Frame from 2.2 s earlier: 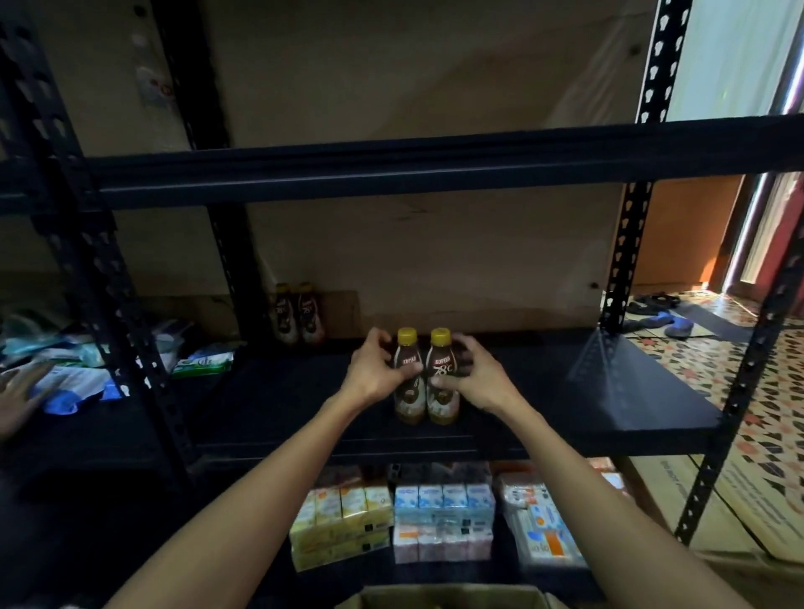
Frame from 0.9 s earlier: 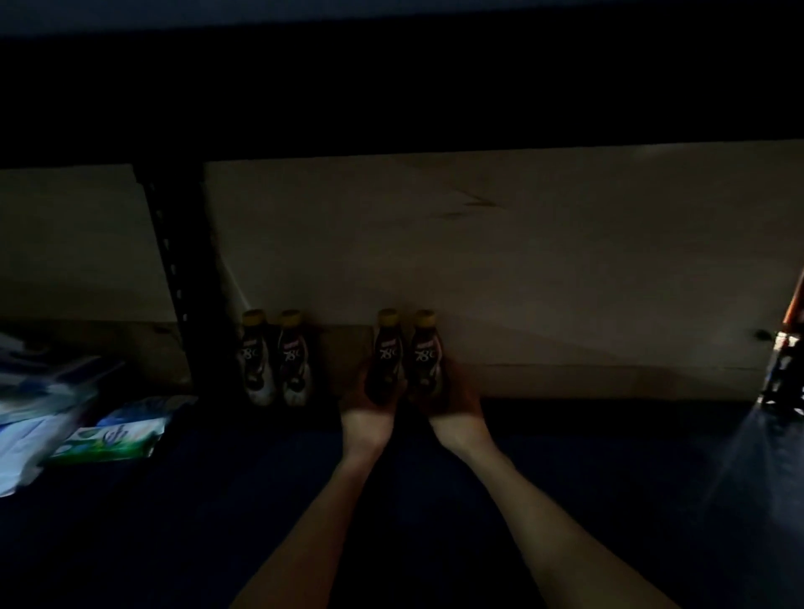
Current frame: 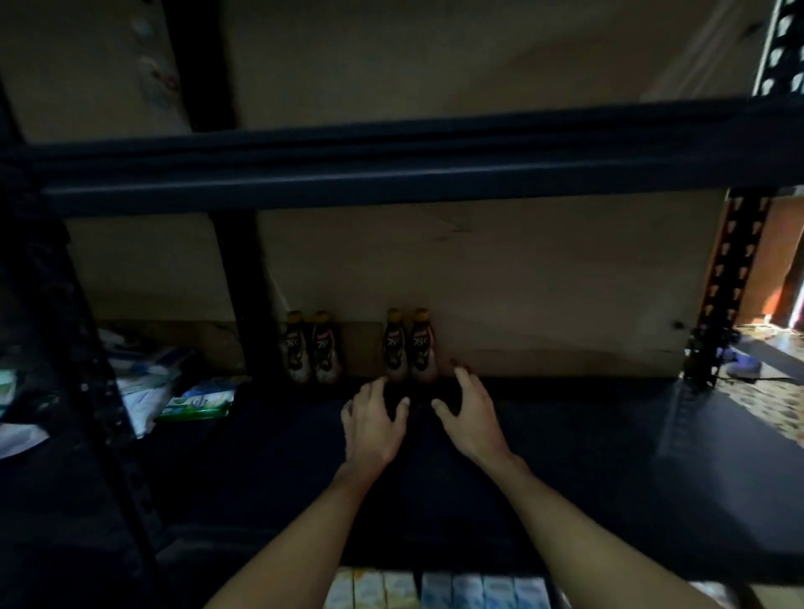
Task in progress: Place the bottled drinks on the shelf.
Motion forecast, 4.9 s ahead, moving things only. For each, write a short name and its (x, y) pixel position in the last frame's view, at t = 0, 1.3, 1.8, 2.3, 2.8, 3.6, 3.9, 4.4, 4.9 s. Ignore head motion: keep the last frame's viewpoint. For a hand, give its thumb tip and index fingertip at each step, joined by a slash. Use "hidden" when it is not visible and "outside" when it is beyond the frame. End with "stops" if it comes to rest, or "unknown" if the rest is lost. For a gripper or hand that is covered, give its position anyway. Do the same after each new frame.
brown drink bottle with yellow cap: hidden hidden outside outside outside outside (489, 608) (486, 472) (488, 472)
brown drink bottle with yellow cap: hidden hidden outside outside outside outside outside (534, 469) (538, 468)
left hand: (403, 395)/(384, 377) outside outside outside outside outside (535, 600)/(513, 546) (519, 455)/(495, 429) (490, 416)/(511, 392)
right hand: (434, 399)/(452, 364) outside outside outside outside outside outside/(544, 556) (515, 493)/(528, 443) (518, 411)/(520, 376)

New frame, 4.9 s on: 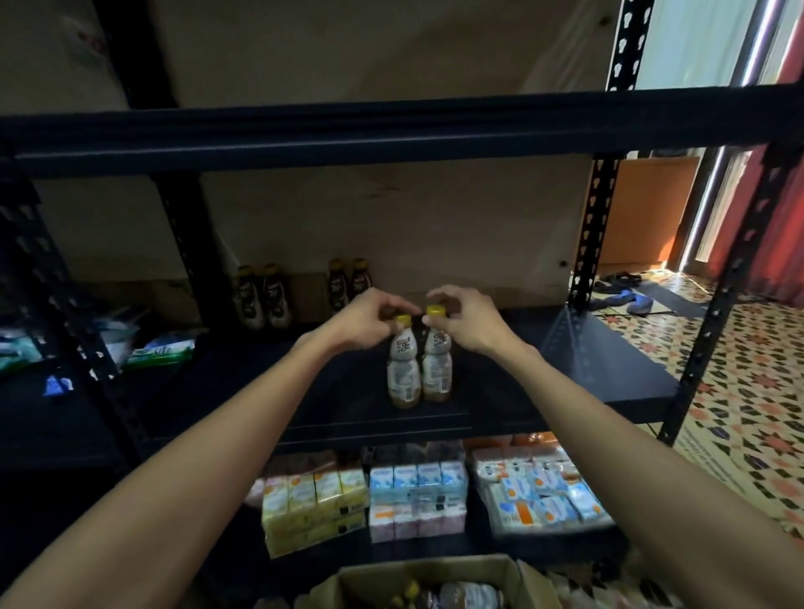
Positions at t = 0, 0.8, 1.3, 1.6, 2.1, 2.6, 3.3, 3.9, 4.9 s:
brown drink bottle with yellow cap: (403, 364) (400, 358) (403, 356) (402, 357) (402, 355) (403, 354) (434, 321) (429, 287) (429, 286)
brown drink bottle with yellow cap: (436, 357) (436, 356) (437, 355) (438, 355) (437, 354) (437, 352) (463, 321) (454, 288) (453, 285)
left hand: (404, 326)/(419, 309) (404, 331)/(401, 309) (410, 329)/(400, 307) (411, 330)/(401, 308) (410, 327)/(400, 303) (420, 364)/(390, 348) (448, 334)/(435, 326) (436, 300)/(430, 293) (429, 324)/(419, 314)
right hand: (423, 321)/(426, 298) (432, 321)/(430, 307) (431, 319)/(421, 303) (431, 313)/(422, 306) (435, 317)/(415, 309) (432, 361)/(450, 333) (459, 337)/(466, 323) (450, 306)/(455, 297) (455, 322)/(477, 304)

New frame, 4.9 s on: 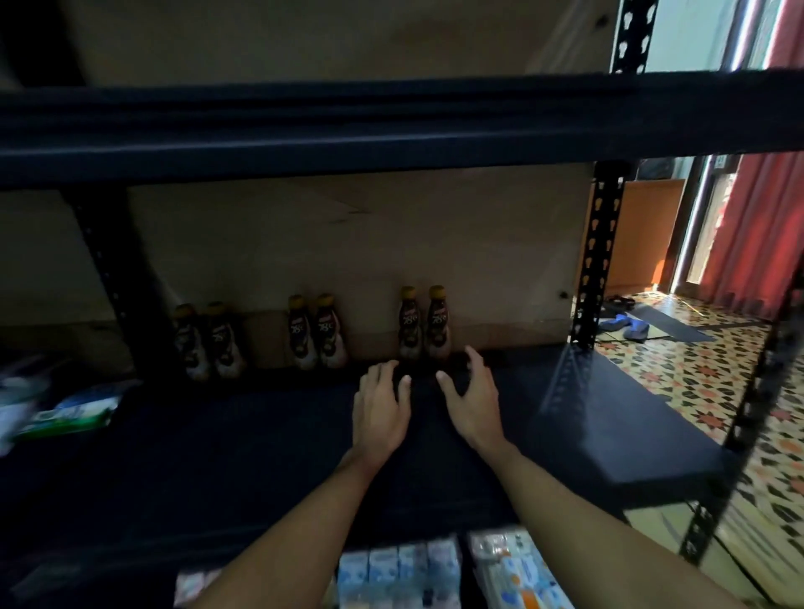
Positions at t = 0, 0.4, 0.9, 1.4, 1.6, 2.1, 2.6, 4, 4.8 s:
brown drink bottle with yellow cap: hidden hidden hidden outside outside outside outside (365, 608) (363, 434)
brown drink bottle with yellow cap: hidden outside outside outside outside outside outside (424, 597) (410, 427)
left hand: (406, 378)/(395, 363) (406, 484)/(396, 450) outside outside outside outside outside outside/(368, 563) (401, 432)/(357, 413)
right hand: (440, 374)/(466, 349) (427, 478)/(442, 432) outside outside outside outside outside outside/(415, 542) (394, 466)/(410, 401)

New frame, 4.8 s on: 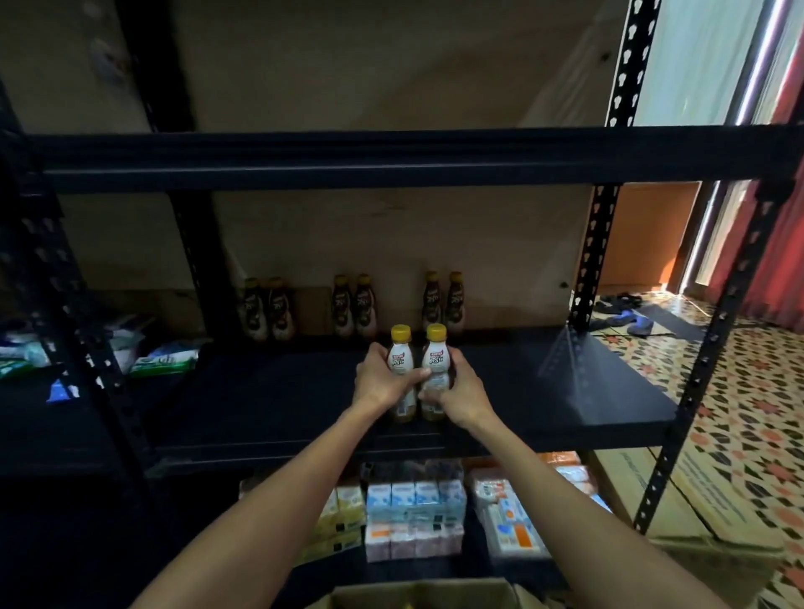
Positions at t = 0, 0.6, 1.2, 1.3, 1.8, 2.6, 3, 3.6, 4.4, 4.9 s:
brown drink bottle with yellow cap: (401, 373) (403, 375) (405, 373) (404, 374) (403, 374) (404, 372) (404, 372) (409, 371) (528, 342) (525, 310)
brown drink bottle with yellow cap: (435, 372) (435, 372) (436, 372) (436, 373) (436, 373) (437, 372) (437, 372) (442, 373) (558, 344) (549, 311)
left hand: (429, 373)/(396, 360) (404, 334)/(406, 325) (423, 342)/(416, 313) (407, 347)/(419, 326) (409, 356)/(409, 328) (410, 352)/(408, 321) (409, 354)/(409, 323) (420, 376)/(410, 364) (538, 348)/(526, 342) (531, 314)/(518, 311)
right hand: (422, 398)/(435, 354) (427, 337)/(423, 329) (432, 337)/(427, 326) (430, 336)/(426, 326) (429, 338)/(429, 328) (433, 335)/(425, 316) (433, 336)/(424, 318) (434, 391)/(446, 360) (547, 356)/(551, 344) (543, 322)/(553, 306)

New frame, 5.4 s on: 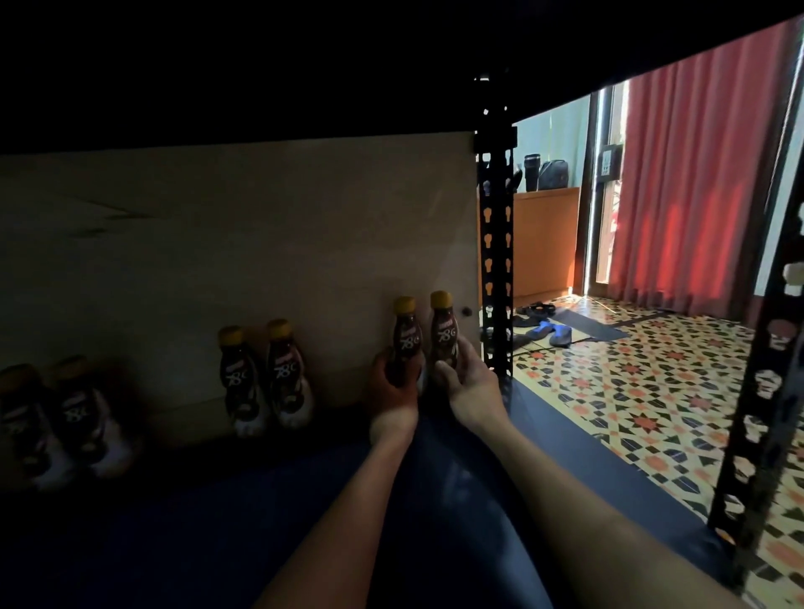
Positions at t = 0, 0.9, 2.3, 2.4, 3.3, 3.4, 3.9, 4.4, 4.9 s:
left hand: (415, 359)/(404, 354) (361, 527)/(335, 481) outside outside outside outside outside outside outside
right hand: (443, 367)/(448, 338) (395, 514)/(411, 439) outside outside outside outside outside outside unknown

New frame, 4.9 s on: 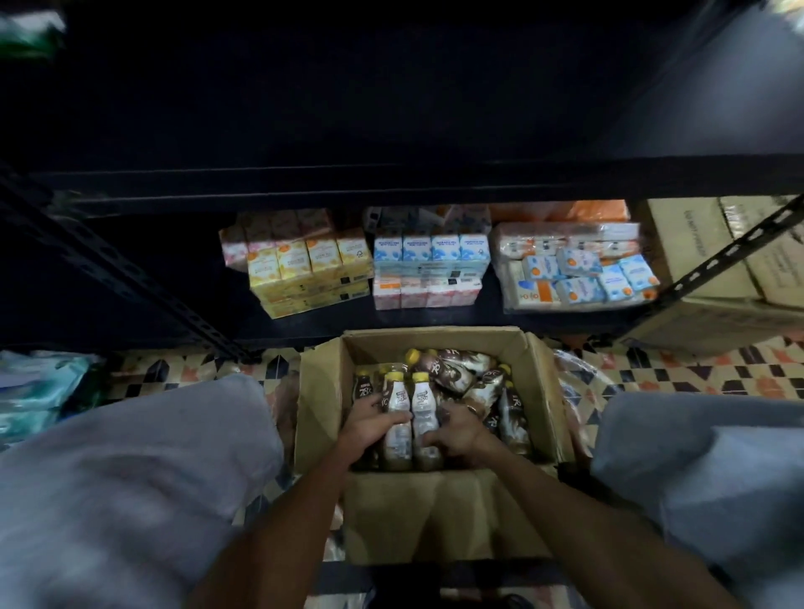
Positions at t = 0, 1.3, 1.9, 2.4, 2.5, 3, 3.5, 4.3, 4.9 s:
brown drink bottle with yellow cap: (397, 421) (452, 39) (440, 30) (436, 38) (433, 40) (432, 40) (437, 35) (438, 25) (296, 8)
brown drink bottle with yellow cap: (426, 421) (534, 36) (518, 14) (514, 29) (512, 31) (519, 24) (516, 25) (520, 15) (365, 8)
left hand: (410, 424)/(397, 408) (475, 67)/outside outside outside outside outside outside outside (328, 40)/(307, 7)
right hand: (421, 447)/(430, 430) (502, 117)/(531, 48) outside outside outside outside outside outside (359, 58)/(377, 12)

